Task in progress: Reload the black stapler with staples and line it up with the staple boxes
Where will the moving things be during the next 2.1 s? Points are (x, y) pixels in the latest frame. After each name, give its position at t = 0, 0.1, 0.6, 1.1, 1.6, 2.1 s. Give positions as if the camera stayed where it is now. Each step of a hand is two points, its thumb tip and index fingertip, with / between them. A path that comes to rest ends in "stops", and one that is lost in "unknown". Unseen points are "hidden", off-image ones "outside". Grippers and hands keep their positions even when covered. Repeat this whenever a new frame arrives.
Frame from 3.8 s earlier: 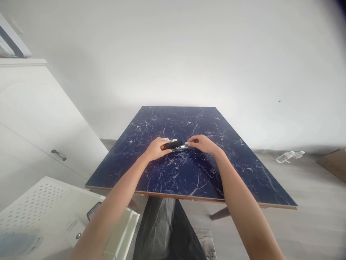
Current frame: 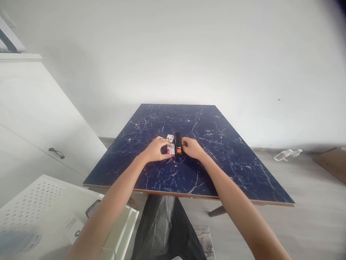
left hand: (172, 156)/(172, 147) (172, 156)/(172, 148) (171, 158)/(172, 143) (172, 157)/(172, 144) (168, 143)/(171, 141) (172, 159)/(173, 141)

